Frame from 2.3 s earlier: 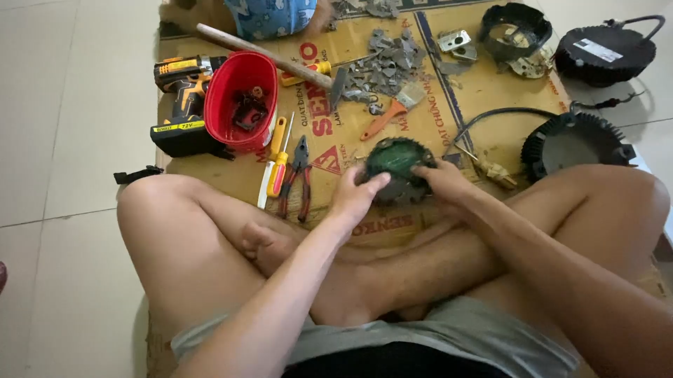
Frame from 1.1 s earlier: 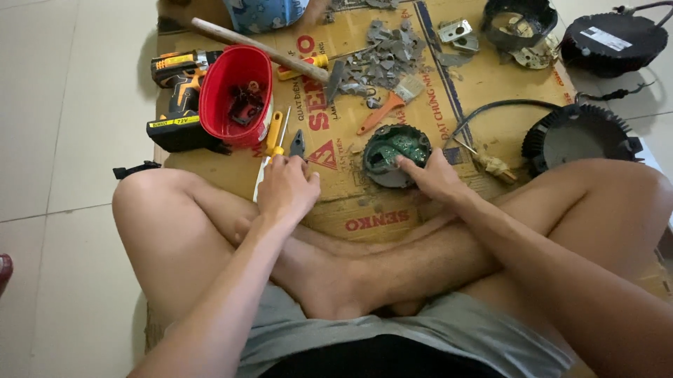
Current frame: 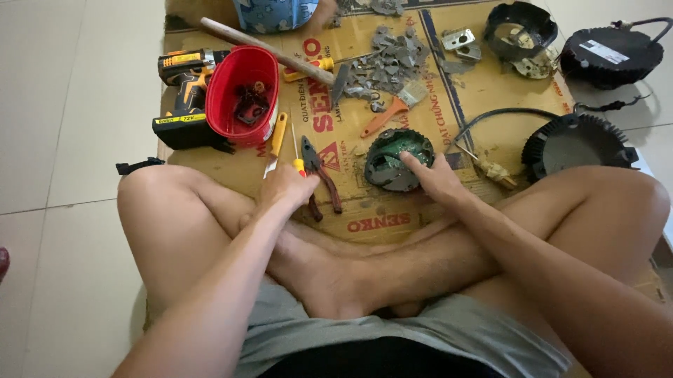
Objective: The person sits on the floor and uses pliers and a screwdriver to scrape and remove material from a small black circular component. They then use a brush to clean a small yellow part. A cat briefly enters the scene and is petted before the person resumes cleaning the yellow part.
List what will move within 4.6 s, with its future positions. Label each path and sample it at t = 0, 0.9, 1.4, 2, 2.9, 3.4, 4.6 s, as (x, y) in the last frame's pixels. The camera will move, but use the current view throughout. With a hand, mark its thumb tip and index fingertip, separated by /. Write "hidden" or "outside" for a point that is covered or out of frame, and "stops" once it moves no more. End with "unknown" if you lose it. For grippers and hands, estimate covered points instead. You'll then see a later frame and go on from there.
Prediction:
yellow and red screwdriver: (298, 162) (297, 145) (296, 166) stops
metal pick with cloth-wrapped handle: (487, 168) (475, 164) (435, 150) (345, 169) (363, 177) (360, 160) (371, 176)
left hand: (314, 183)/(293, 177) (317, 180)/(302, 171) (393, 173)/(390, 177) (349, 179)/(348, 190) (358, 182)/(358, 194) (355, 172)/(359, 180) (362, 177)/(363, 180)
right hand: (391, 152)/(419, 161) (473, 156)/(479, 156) (417, 160)/(436, 153) (396, 170)/(437, 137) (409, 169)/(423, 144) (412, 167)/(413, 140) (409, 163)/(404, 130)

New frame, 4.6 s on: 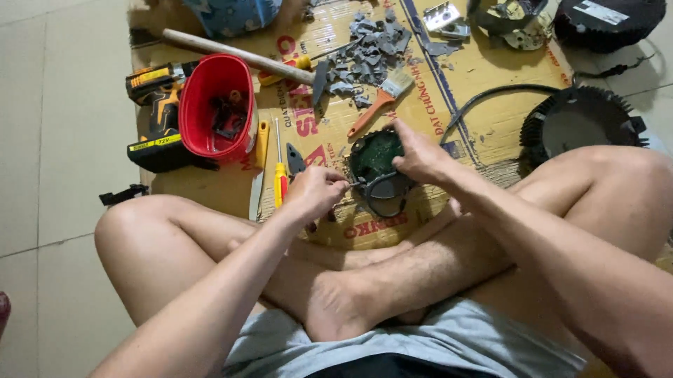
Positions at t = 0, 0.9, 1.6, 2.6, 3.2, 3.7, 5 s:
black circular component with green circuit board: (379, 164) (372, 171) (375, 173) (367, 181) (367, 181) (373, 178) (376, 182)
metal pick with cloth-wrapped handle: (351, 186) (351, 190) (347, 191) (338, 197) (339, 195) (341, 194) hidden
left hand: (344, 185)/(347, 186) (346, 202)/(353, 199) (349, 202)/(351, 193) (326, 202)/(339, 204) (338, 205)/(344, 205) (342, 204)/(346, 196) (347, 206)/(348, 206)
right hand: (393, 161)/(384, 127) (369, 131)/(380, 137) (387, 140)/(397, 148) (379, 144)/(388, 156) (379, 146)/(389, 157) (386, 142)/(398, 155) (373, 194)/(391, 153)

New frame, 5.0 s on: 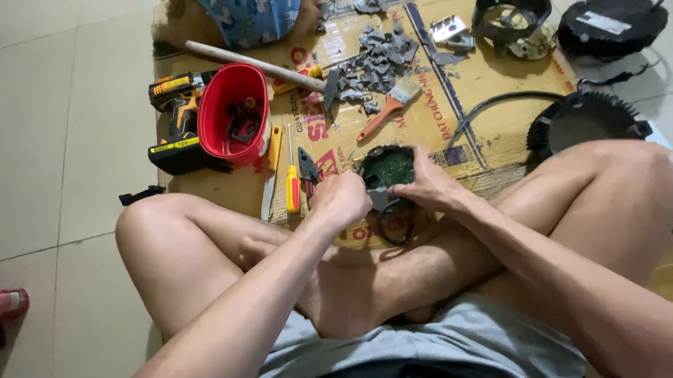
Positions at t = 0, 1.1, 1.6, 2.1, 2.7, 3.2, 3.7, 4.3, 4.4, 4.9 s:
metal pick with cloth-wrapped handle: hidden hidden hidden (354, 189) (360, 185) (357, 191) (362, 186) (355, 200) stops
left hand: (360, 199)/(361, 201) (356, 209)/(362, 207) (359, 209)/(367, 195) (347, 204)/(355, 204) (345, 199)/(354, 200) (351, 198)/(359, 192) (356, 194)/(363, 188) (351, 212)/(360, 204) (346, 211)/(355, 204) (357, 208)/(362, 207)
right hand: (385, 189)/(402, 151) (375, 141)/(391, 150) (377, 138)/(394, 151) (388, 142)/(401, 160) (384, 147)/(398, 157) (385, 147)/(396, 159) (389, 146)/(407, 142) (374, 179)/(383, 180) (379, 176)/(386, 170) (382, 147)/(393, 158)

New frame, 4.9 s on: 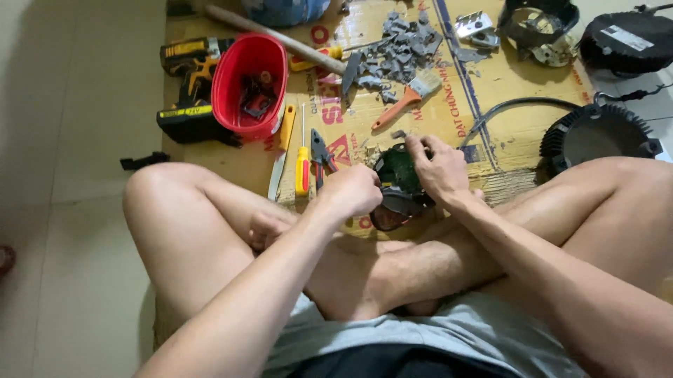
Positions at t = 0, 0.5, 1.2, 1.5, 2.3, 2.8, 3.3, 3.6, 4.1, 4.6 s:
black circular component with green circuit board: (401, 178) (400, 178) (404, 172) (408, 164) (399, 177) stops
left hand: (375, 195)/(378, 195) (379, 209)/(383, 198) (376, 195)/(381, 196) (377, 192)/(383, 174) (372, 190)/(377, 193) (376, 204)/(379, 199) (372, 193)/(381, 192) (364, 202)/(374, 199) (372, 200)/(375, 203) (372, 200)/(374, 204)
right hand: (405, 136)/(413, 149) (400, 136)/(414, 147) (404, 135)/(413, 143) (418, 125)/(422, 143) (398, 140)/(409, 146) (398, 138)/(410, 150) (393, 143)/(403, 149) (394, 142)/(404, 151) stops

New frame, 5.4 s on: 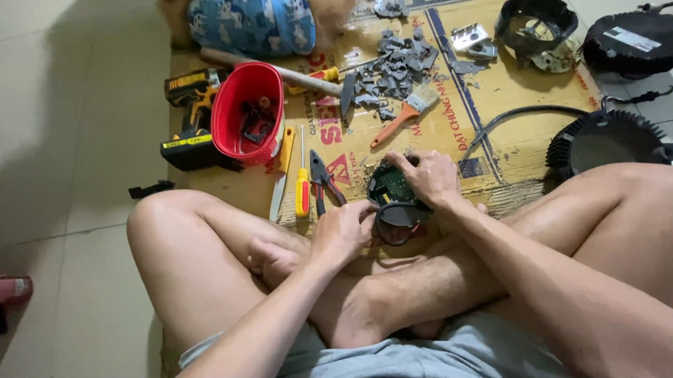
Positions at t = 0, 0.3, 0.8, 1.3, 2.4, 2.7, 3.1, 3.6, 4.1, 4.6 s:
black circular component with green circuit board: (396, 191) (395, 191) (401, 197) (399, 199) (430, 172) (437, 168) (438, 172) (429, 178) (425, 179) (423, 179)
red and black pliers: (322, 180) (322, 180) (322, 180) (322, 180) (322, 180) (322, 180) (322, 180) (340, 176) (387, 180) (393, 183)
metal pick with cloth-wrapped handle: hidden hidden hidden hidden (348, 205) (358, 220) stops
left hand: (373, 215)/(379, 213) (372, 217)/(377, 213) (372, 222)/(381, 217) (373, 224)/(381, 222) (352, 212)/(348, 207) (338, 189)/(318, 189) (327, 186)/(314, 181) (324, 208)/(314, 185) (365, 204)/(357, 188) (374, 187)/(369, 182)
right hand: (386, 156)/(401, 172) (382, 157)/(396, 170) (388, 159)/(400, 177) (386, 160)/(401, 176) (441, 148)/(463, 152) (428, 161)/(469, 139) (427, 168)/(465, 141) (430, 147)/(446, 159) (437, 141)/(440, 158) (430, 147)/(438, 157)

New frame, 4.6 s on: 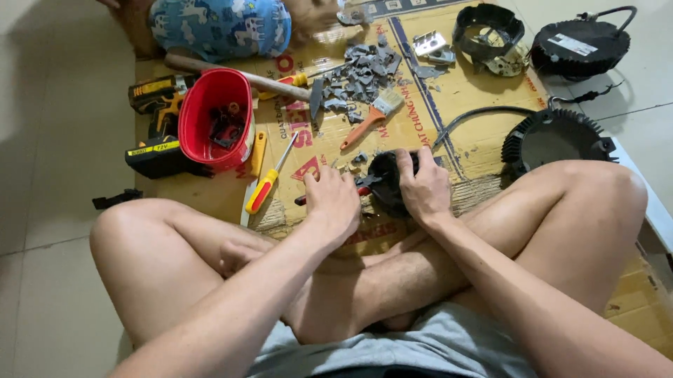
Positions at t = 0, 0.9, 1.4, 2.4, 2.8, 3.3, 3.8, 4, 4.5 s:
red and black pliers: (355, 188) (352, 191) (357, 182) (350, 229) (352, 221) (344, 175) (334, 192) (338, 182) (359, 184)
left hand: (346, 191)/(341, 186) (362, 214)/(353, 216) (336, 183)/(333, 183) (360, 217)/(362, 230) (367, 215)/(358, 219) (314, 180)/(324, 167) (317, 191)/(322, 175) (322, 177)/(323, 158) (341, 190)/(345, 163)
right hand: (397, 151)/(406, 161) (427, 139)/(426, 155) (414, 141)/(413, 157) (376, 151)/(388, 156) (422, 137)/(422, 165) (391, 147)/(396, 165) (392, 147)/(397, 168) stops

